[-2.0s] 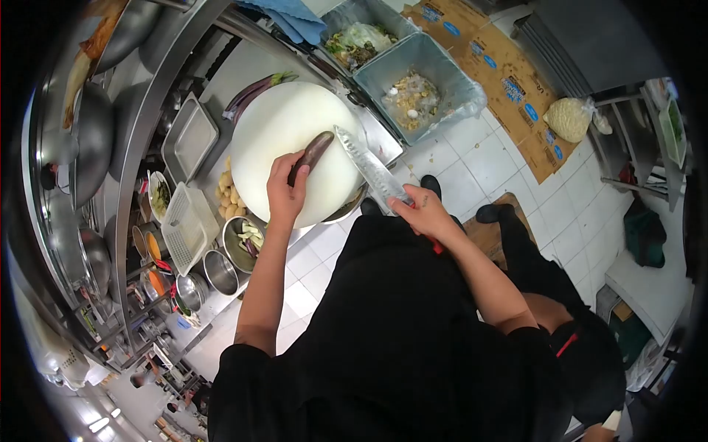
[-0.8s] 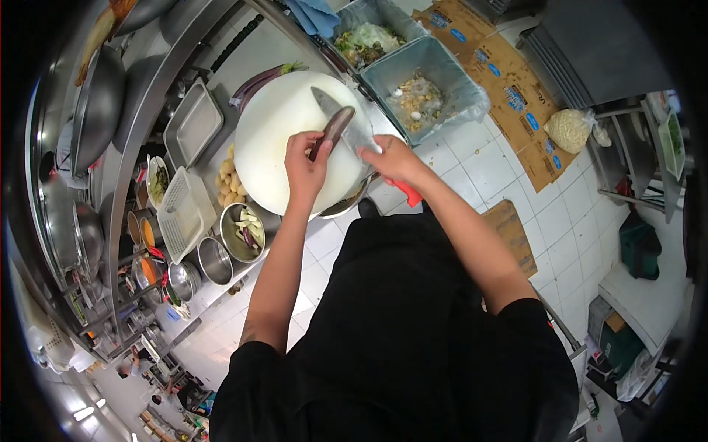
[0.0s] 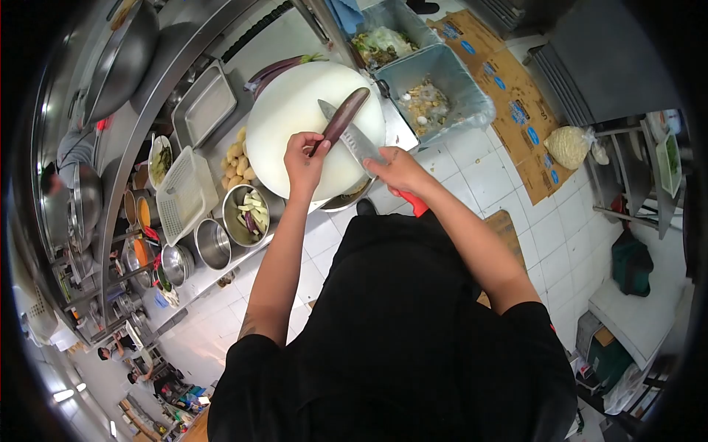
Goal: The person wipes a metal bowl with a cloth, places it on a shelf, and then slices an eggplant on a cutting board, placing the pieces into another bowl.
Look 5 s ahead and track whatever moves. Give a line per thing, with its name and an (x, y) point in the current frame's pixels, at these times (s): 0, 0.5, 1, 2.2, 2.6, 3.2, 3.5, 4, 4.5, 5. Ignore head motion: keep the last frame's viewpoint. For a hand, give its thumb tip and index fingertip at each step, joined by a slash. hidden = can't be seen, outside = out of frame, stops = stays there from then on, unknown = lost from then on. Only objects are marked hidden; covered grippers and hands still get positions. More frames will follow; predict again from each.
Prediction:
red-handled kitchen knife: (368, 155) (364, 154) (359, 167) (398, 159) (398, 165) (375, 116) (373, 130) (374, 127) (370, 138) (364, 153)
long purple eggplant: (337, 124) (332, 119) (330, 121) (317, 146) (317, 144) (330, 137) (329, 134) (329, 137) (334, 130) (334, 127)
left hand: (325, 143)/(319, 137) (311, 156)/(305, 148) (308, 171)/(302, 168) (327, 144)/(320, 130) (327, 145)/(319, 131) (339, 138)/(331, 125) (336, 136)/(327, 124) (330, 146)/(323, 136) (331, 143)/(322, 136) (321, 157)/(314, 149)
right hand: (365, 160)/(371, 166) (361, 162)/(370, 168) (358, 175)/(368, 182) (400, 173)/(410, 183) (404, 183)/(416, 191) (371, 125)/(380, 134) (371, 136)/(379, 145) (370, 135)/(378, 143) (366, 147)/(375, 155) (362, 163)/(374, 172)

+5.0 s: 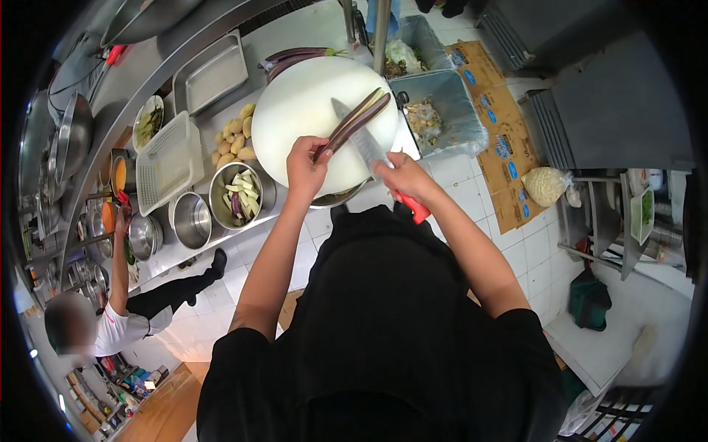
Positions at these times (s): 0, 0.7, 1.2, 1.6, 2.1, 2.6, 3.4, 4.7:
red-handled kitchen knife: (375, 157) (365, 175) (421, 180) (405, 138) (374, 139) (374, 127) (355, 143) (477, 172)
long purple eggplant: (350, 125) (347, 125) (338, 130) (332, 127) (338, 127) (337, 131) (338, 127) (348, 110)
left hand: (329, 151)/(324, 142) (312, 165)/(306, 167) (297, 168)/(291, 160) (337, 137)/(331, 112) (338, 137)/(346, 123) (305, 148)/(305, 137) (304, 171)/(302, 159) (337, 128)/(307, 93)
right hand: (372, 166)/(380, 176) (365, 184)/(375, 189) (429, 192)/(432, 194) (416, 159)/(421, 156) (395, 161)/(395, 155) (389, 152)/(393, 148) (376, 169)/(378, 162) (468, 196)/(472, 204)

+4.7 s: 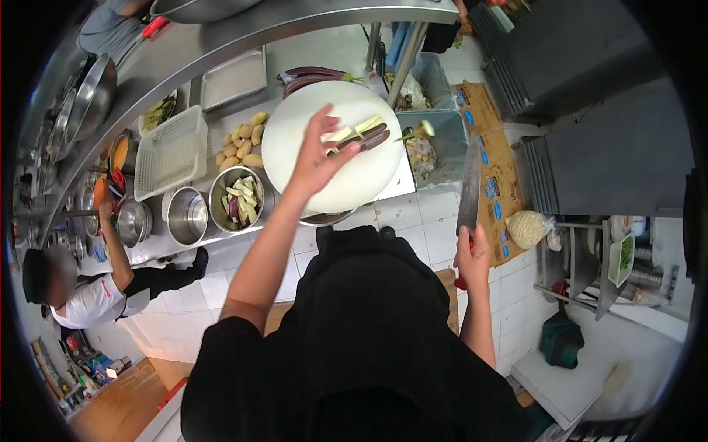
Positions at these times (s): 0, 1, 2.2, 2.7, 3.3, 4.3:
red-handled kitchen knife: (468, 210) (412, 204) (449, 241) (425, 225) (432, 211) (405, 197)
long purple eggplant: (356, 136) (356, 136) (356, 136) (356, 136) (365, 135) (370, 131)
left hand: (350, 153)/(327, 114) (288, 165)/(285, 140) (271, 285)/(284, 256) (307, 259)/(306, 240) (351, 157)/(348, 125) (272, 165)/(258, 152)
right hand: (457, 231)/(460, 239) (436, 237)/(440, 219) (442, 254)/(449, 248) (439, 255)/(445, 256) (444, 218)/(450, 231) (418, 207)/(429, 222)

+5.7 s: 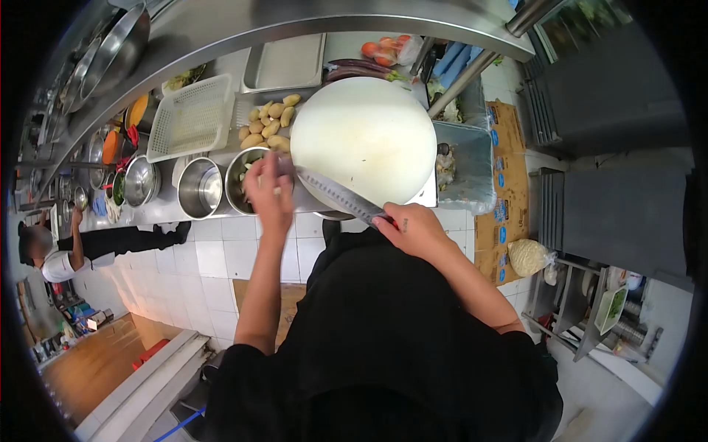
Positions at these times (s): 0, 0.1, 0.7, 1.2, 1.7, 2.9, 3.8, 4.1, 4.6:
red-handled kitchen knife: (363, 208) (368, 208) (409, 220) (445, 227) (438, 196) (431, 212) (422, 156) (424, 167) (421, 169)
long purple eggplant: (281, 168) (242, 181) hidden hidden hidden hidden hidden hidden hidden
long purple eggplant: (355, 73) (355, 73) (355, 73) (356, 78) (348, 131) (380, 164) (385, 163) (397, 160) (397, 156)
left hand: (286, 178)/(274, 153) (253, 187)/(239, 167) (356, 88)/(361, 76) (350, 63)/(352, 50) (329, 135)/(351, 132) (375, 175)/(380, 159) (382, 175)/(382, 162) (393, 170)/(392, 158) (378, 180)/(374, 164)
right hand: (383, 220)/(396, 222) (382, 223)/(394, 224) (421, 244)/(428, 249) (457, 249)/(461, 254) (448, 214)/(453, 221) (433, 227)/(436, 239) (418, 161)/(418, 171) (420, 173)/(421, 183) (418, 175)/(420, 185)

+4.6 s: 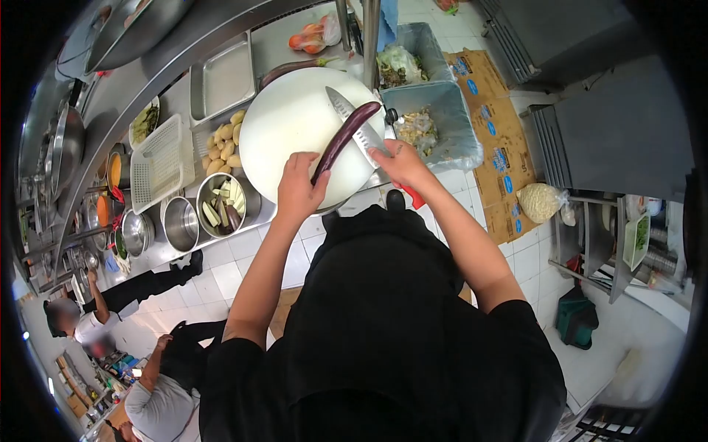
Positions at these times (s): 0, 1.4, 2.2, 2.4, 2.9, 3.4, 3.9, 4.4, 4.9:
red-handled kitchen knife: (372, 144) (369, 142) (361, 159) (357, 170) (353, 178) (373, 197) (403, 165) (400, 178) (399, 188)
long purple eggplant: (338, 139) (337, 134) (337, 126) (338, 125) (337, 128) (336, 132) (305, 153) (314, 160) (314, 161)
left hand: (327, 170)/(317, 155) (319, 171)/(312, 163) (316, 166)/(310, 155) (313, 169)/(309, 159) (304, 176)/(299, 175) (295, 176)/(289, 176) (328, 157)/(328, 138) stops
right hand: (369, 150)/(378, 160) (366, 151)/(374, 157) (358, 167)/(367, 175) (356, 175)/(365, 183) (353, 186)/(366, 194) (375, 205)/(383, 210) (406, 181)/(408, 188) (403, 193)/(408, 201) (403, 203)/(413, 210)

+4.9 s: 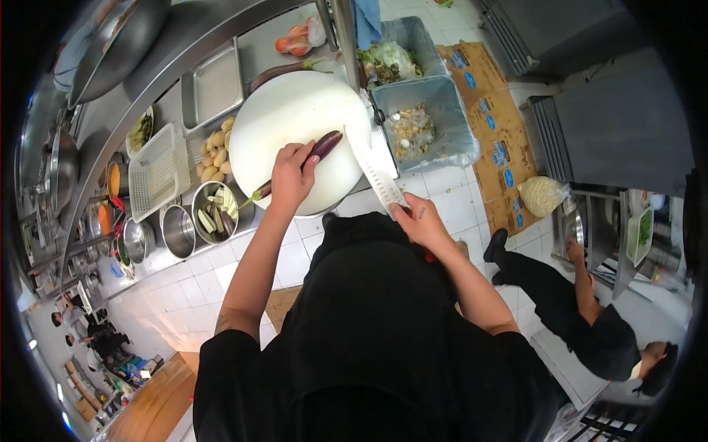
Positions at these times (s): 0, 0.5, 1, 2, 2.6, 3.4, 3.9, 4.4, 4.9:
red-handled kitchen knife: (387, 191) (372, 172) (358, 151) (356, 161) (353, 165) (344, 194) (405, 184) (373, 157) (346, 184)
long purple eggplant: (300, 167) (304, 163) (317, 160) (327, 144) (328, 136) (316, 141) (309, 145) (297, 169) (293, 173)
left hand: (314, 158)/(314, 143) (319, 159)/(317, 144) (326, 155)/(316, 143) (307, 174)/(300, 163) (298, 184)/(292, 177) unknown
right hand: (391, 206)/(403, 213) (371, 178)/(380, 185) (356, 157)/(362, 164) (352, 169)/(362, 176) (350, 174)/(361, 180) (341, 201)/(354, 208) (405, 198)/(404, 200) (382, 177)/(389, 174) (366, 202)/(371, 199)

